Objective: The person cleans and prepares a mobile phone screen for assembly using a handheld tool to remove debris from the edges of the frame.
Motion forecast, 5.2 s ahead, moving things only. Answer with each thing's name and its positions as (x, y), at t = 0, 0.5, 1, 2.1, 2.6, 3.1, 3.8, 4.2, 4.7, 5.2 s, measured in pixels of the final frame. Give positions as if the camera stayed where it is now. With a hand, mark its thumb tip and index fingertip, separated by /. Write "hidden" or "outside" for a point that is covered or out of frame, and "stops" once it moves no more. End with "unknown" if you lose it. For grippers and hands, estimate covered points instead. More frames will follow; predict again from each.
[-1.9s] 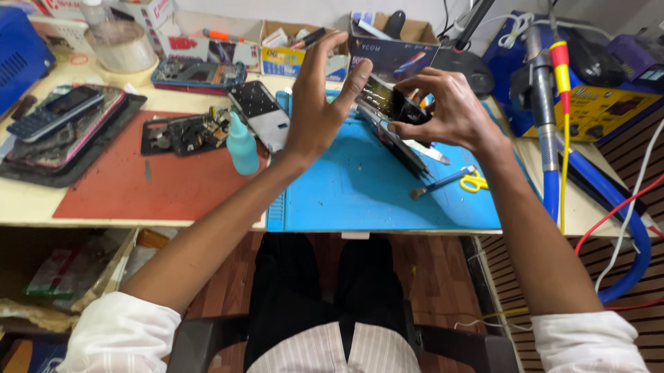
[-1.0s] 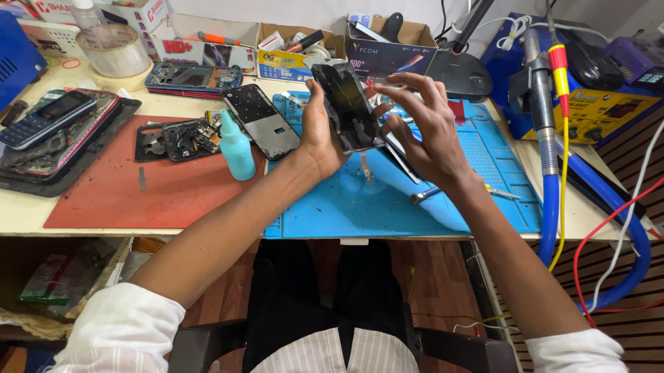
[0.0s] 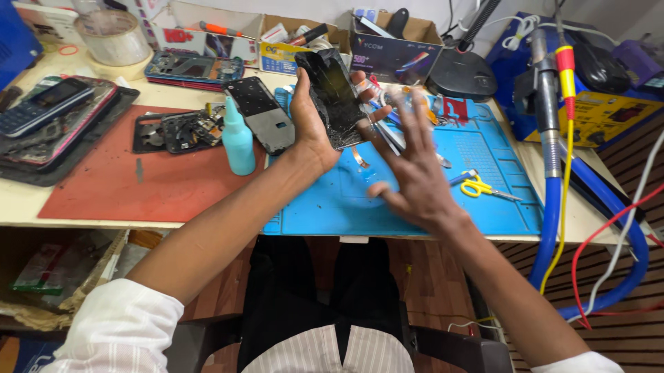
cracked black phone screen: (333, 98) (337, 99) (347, 96) (361, 120) (372, 129) (376, 139) (379, 140) (375, 153) (371, 146) (366, 150)
left hand: (296, 69)/(347, 69) (302, 69)/(351, 70) (310, 72)/(366, 77) (346, 83)/(380, 86) (355, 92)/(383, 97) (366, 102)/(372, 123) (373, 104)/(375, 110) (379, 105)/(380, 117) (375, 99)/(374, 111) (381, 109)/(374, 115)
right hand: (360, 191)/(359, 126) (347, 180)/(355, 116) (334, 183)/(335, 116) (342, 130)/(362, 72) (376, 113)/(397, 72) (409, 94)/(397, 96) (408, 96)/(407, 101) (387, 100)/(384, 104) (385, 89)/(380, 90) (392, 101)/(389, 105)

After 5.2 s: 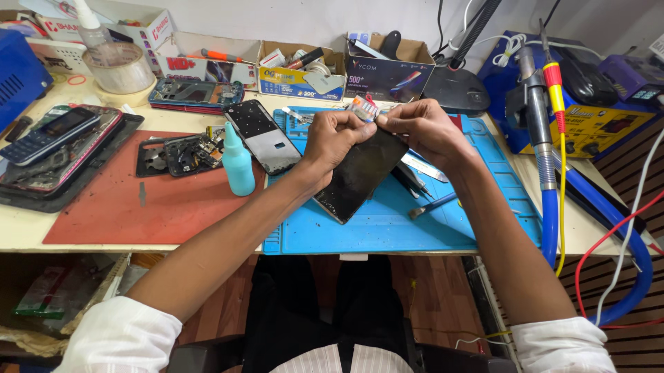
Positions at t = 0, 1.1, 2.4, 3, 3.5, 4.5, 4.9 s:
cracked black phone screen: (361, 169) (358, 161) (382, 119) (386, 92) (396, 93) stops
left hand: (374, 129)/(368, 135) (363, 129)/(361, 127) (367, 130)/(367, 131) (358, 133)/(364, 109) (360, 130)/(364, 119) (357, 122)/(364, 115) (357, 114)/(360, 122)
right hand: (385, 122)/(382, 125) (393, 122)/(389, 124) (395, 122)/(395, 125) (402, 108)/(398, 113) (385, 122)/(380, 115) (383, 119)/(378, 116) (379, 123)/(375, 117)

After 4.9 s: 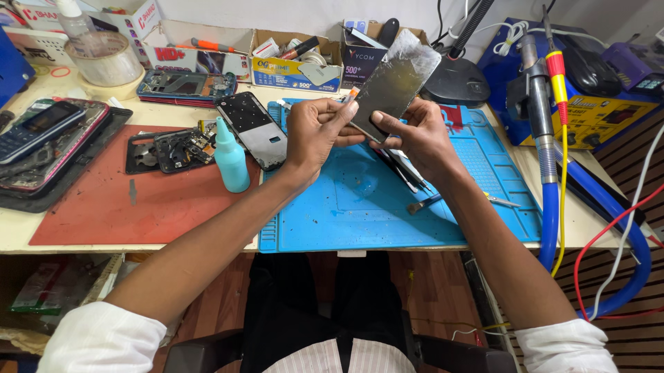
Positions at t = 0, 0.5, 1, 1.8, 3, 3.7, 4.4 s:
cracked black phone screen: (394, 86) (399, 80) (400, 84) (385, 93) (387, 97) (390, 94) (384, 99)
left hand: (353, 106)/(356, 114) (350, 111)/(364, 106) (352, 109)/(356, 113) (355, 109)/(353, 110) (347, 121)/(353, 114) (351, 125)/(359, 111) (360, 114)/(356, 120)
right hand: (376, 116)/(372, 109) (384, 109)/(378, 105) (376, 115)/(372, 108) (368, 130)/(365, 121) (374, 133)/(370, 123) (379, 129)/(375, 121) (373, 135)/(372, 125)

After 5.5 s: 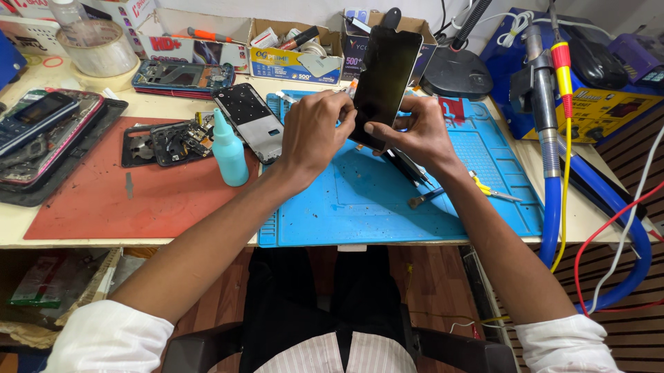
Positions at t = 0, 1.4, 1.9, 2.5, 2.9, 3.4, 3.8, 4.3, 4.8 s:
cracked black phone screen: (384, 87) (373, 103) (372, 101) (367, 105) (366, 107) (358, 97) (352, 112) (354, 114) (349, 118)
left hand: (352, 113)/(348, 113) (352, 101)/(350, 110) (350, 94)/(350, 104) (301, 75)/(348, 88) (348, 97)/(357, 91) (342, 90)/(343, 87) (335, 77)/(341, 85) (337, 81)/(340, 97) (360, 100)/(366, 94)
right hand: (367, 127)/(368, 117) (367, 133)/(367, 130) (364, 132)/(366, 133) (366, 131)/(366, 137) (365, 134)/(368, 141) (379, 113)/(372, 126) (381, 125)/(374, 138) (387, 113)/(374, 114) (378, 120)/(373, 124)

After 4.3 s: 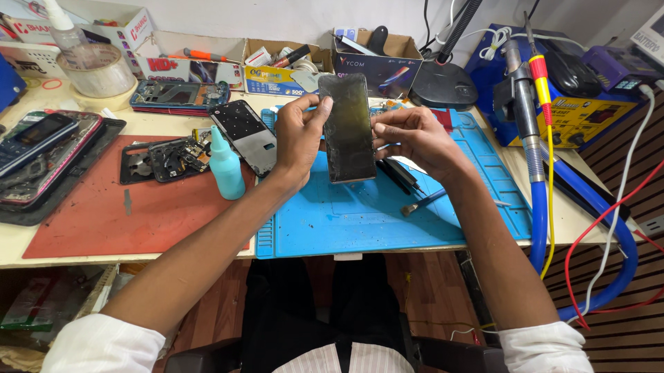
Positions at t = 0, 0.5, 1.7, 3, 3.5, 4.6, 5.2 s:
cracked black phone screen: (348, 128) (343, 132) (329, 151) (338, 165) (339, 166) (333, 173) (336, 174)
grey pen-shaped rotary tool: hidden hidden (387, 143) (409, 92) (419, 92) (426, 86) (440, 86)
left hand: (331, 98)/(334, 112) (353, 115)/(358, 109) (329, 107)/(338, 98) (349, 125)/(356, 112) (356, 125)/(359, 111) (349, 116)/(351, 117) (351, 121)/(354, 122)
right hand: (379, 126)/(367, 127) (370, 133)/(366, 137) (387, 156)/(389, 137) (409, 90)/(404, 74) (409, 94)/(414, 82) (401, 96)/(415, 79) (421, 86)/(433, 75)

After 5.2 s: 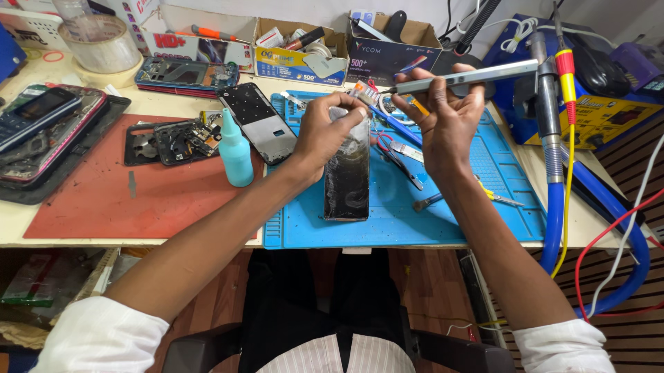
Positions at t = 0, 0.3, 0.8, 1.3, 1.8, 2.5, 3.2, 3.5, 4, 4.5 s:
grey pen-shaped rotary tool: (462, 78) (455, 80) (448, 79) (445, 80) (451, 85) (446, 83) (465, 79) (467, 78) (461, 90) (475, 80)
left hand: (365, 110)/(368, 111) (368, 121)/(368, 112) (366, 116)/(368, 119) (368, 123)/(369, 121) (366, 120)/(358, 108) (371, 117)/(364, 104) (379, 116)/(377, 99) (373, 102)/(378, 104) (367, 113)/(371, 115) (369, 104)/(377, 106)
right hand: (442, 77)/(454, 66) (437, 80)/(449, 67) (412, 93)/(430, 72) (399, 99)/(421, 77) (398, 100)/(424, 83) (415, 89)/(430, 77) (435, 80)/(450, 70) (427, 84)/(447, 70) (402, 102)/(432, 86) (423, 91)/(450, 76)

